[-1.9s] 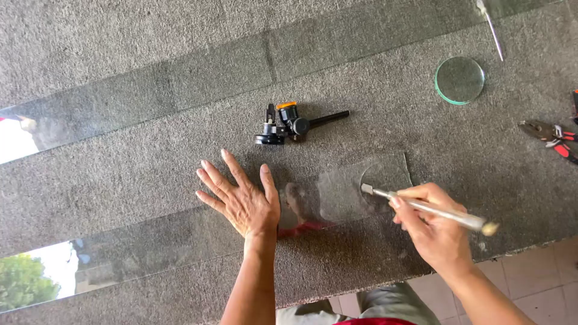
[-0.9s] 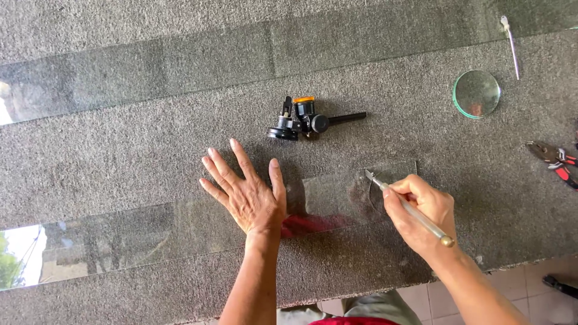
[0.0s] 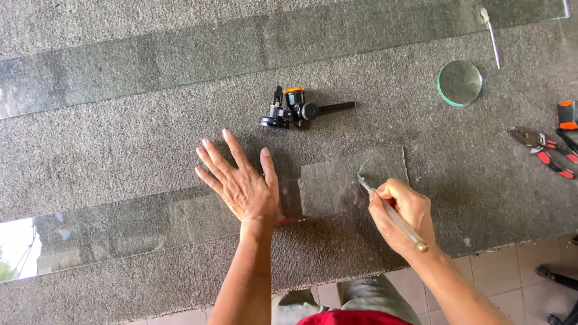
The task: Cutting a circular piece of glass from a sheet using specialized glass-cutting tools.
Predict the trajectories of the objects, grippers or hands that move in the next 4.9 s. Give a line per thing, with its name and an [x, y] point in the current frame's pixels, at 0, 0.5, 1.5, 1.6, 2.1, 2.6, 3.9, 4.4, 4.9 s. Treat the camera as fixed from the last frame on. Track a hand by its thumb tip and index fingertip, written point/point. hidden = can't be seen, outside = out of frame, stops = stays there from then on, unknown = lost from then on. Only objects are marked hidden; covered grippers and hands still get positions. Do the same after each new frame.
pen-style glass cutter with brass end: [393, 213] [398, 252] [438, 198] [422, 232] [373, 227] [415, 232] [441, 171] stops
red and black pliers: [545, 149] [545, 149] [545, 149] [545, 149] [545, 149] [545, 149] [557, 217] [409, 316] [411, 315]
long clear glass strip: [204, 215] [204, 215] [170, 217] [175, 214] [199, 212] [174, 207] [252, 183] stops
round clear glass piece: [383, 172] [383, 172] [381, 181] [387, 180] [393, 187] [417, 209] [409, 222] [420, 246] [419, 249]
left hand: [265, 150]/[223, 131] [266, 149]/[222, 131] [298, 194]/[314, 193] [301, 194]/[321, 194] [302, 199]/[321, 202] [311, 195]/[321, 209] [394, 227]/[393, 223] [406, 252]/[398, 218] [404, 253]/[392, 213]
right hand: [373, 194]/[383, 201] [381, 234]/[390, 241] [433, 202]/[430, 207] [416, 235]/[423, 252] [379, 207]/[383, 228] [414, 236]/[427, 251] [539, 228]/[532, 231] outside/[391, 320] [394, 322]/outside

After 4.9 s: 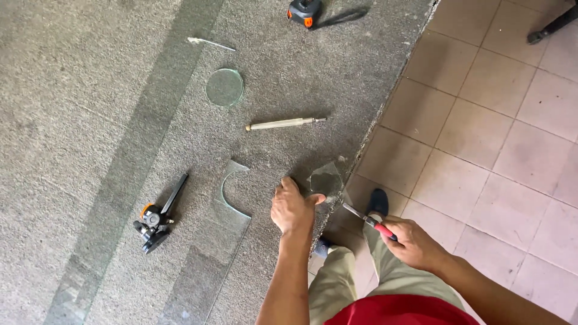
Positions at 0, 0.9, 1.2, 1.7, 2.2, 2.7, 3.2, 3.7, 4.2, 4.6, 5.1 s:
red and black pliers: [376, 225] [374, 232] [373, 222] [373, 218] [400, 224] [383, 220] [378, 223] [384, 220] [396, 200] [383, 103] [340, 69]
round clear glass piece: [324, 187] [318, 196] [318, 199] [317, 202] [315, 193] [322, 193] [324, 192] [324, 194] [323, 190] [233, 115] [228, 86]
left hand: [324, 198]/[289, 187] [313, 197]/[294, 172] [313, 197]/[288, 171] [313, 199]/[287, 172] [314, 196]/[285, 186] [325, 194]/[307, 160] [324, 192]/[296, 164] [326, 192]/[296, 165] [319, 191]/[299, 178] [219, 119]/[216, 118] [193, 120]/[183, 122]
right hand: [382, 237]/[388, 234] [390, 251]/[379, 242] [389, 238]/[383, 235] [384, 228]/[385, 225] [413, 239]/[416, 239] [395, 235]/[389, 232] [388, 234]/[385, 227] [397, 235]/[387, 221] [399, 220]/[398, 213] [384, 121]/[388, 109] [316, 89]/[314, 79]

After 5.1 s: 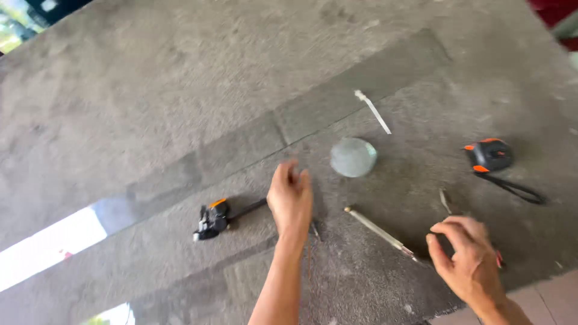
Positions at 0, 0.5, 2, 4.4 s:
black and orange circle cutter: [219, 218] [219, 218] [276, 276] [286, 305]
long clear glass strip: [203, 296] outside outside outside
left hand: [305, 172]/[296, 166] [180, 272]/[150, 275] [263, 290]/[252, 258] [260, 304]/[256, 293]
right hand: [430, 237]/[437, 228] [289, 232]/[289, 227] [314, 281]/[310, 271] [340, 289]/[343, 284]

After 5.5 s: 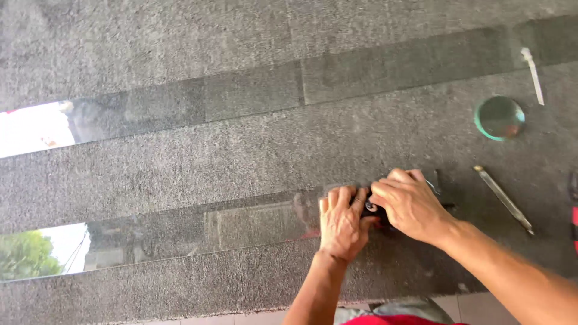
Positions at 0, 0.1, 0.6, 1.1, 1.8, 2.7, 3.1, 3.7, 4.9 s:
black and orange circle cutter: [383, 211] [383, 209] [431, 220] [431, 220] [431, 220] [431, 220] [431, 220] [431, 220] [462, 222]
thin white oil swab: [534, 76] [534, 76] [534, 76] [548, 90] [394, 260] [419, 263] [409, 250] [429, 192] [545, 71]
left hand: [375, 220]/[365, 188] [376, 219]/[365, 189] [326, 216]/[300, 187] [287, 188]/[247, 173] [293, 187]/[259, 166] [295, 190]/[261, 169] [298, 190]/[263, 169] [300, 189]/[263, 171] unknown
right hand: [376, 200]/[380, 201] [374, 196]/[376, 195] [459, 161]/[465, 164] [555, 112]/[556, 118] [402, 287]/[401, 282] [428, 288]/[429, 287] [434, 260]/[432, 256] [445, 175]/[443, 173] [490, 237]/[496, 226]

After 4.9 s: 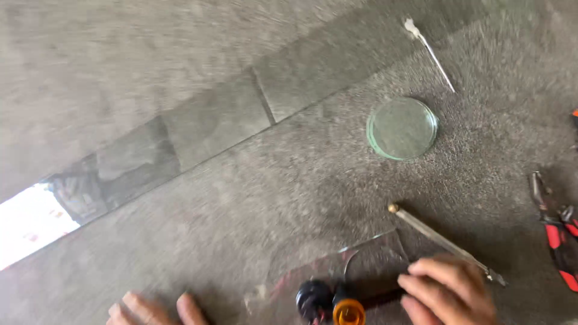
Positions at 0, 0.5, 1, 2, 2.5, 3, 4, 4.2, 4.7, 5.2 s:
pen-style glass cutter with brass end: [446, 244] [446, 244] [446, 244] [446, 244] [446, 244] [446, 244] [446, 244] [446, 244] [459, 258] outside
black and orange circle cutter: [347, 305] [349, 319] outside outside [290, 298] [375, 277] outside outside [213, 213] [208, 209]

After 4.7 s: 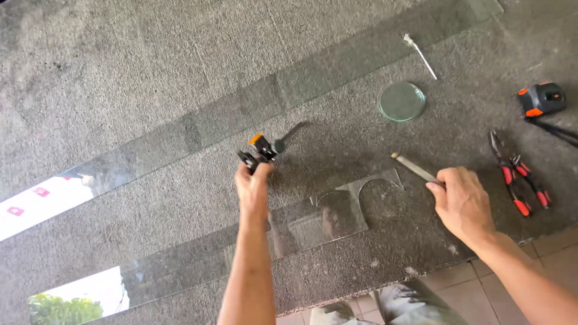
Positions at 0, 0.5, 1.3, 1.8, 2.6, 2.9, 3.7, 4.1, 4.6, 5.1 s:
pen-style glass cutter with brass end: [428, 177] [376, 224] [403, 228] [389, 236] [353, 216] [351, 218] [368, 239] [366, 243] [419, 240] [412, 226]
black and orange circle cutter: [266, 150] [254, 154] stops
left hand: [267, 167]/[268, 161] [243, 192]/[203, 184] [241, 202]/[205, 195] [241, 203]/[206, 196] [242, 203]/[207, 197] [241, 202]/[207, 198] [237, 201]/[203, 196] [237, 202]/[203, 196] [233, 220]/[204, 215] [302, 247]/[311, 243]
right hand: [427, 187]/[439, 182] [387, 239]/[390, 229] [376, 231]/[377, 223] [362, 231]/[359, 226] [331, 205]/[339, 207] [330, 204]/[339, 209] [345, 224]/[354, 228] [345, 228]/[354, 232] [387, 228]/[384, 229] [393, 216]/[387, 214]

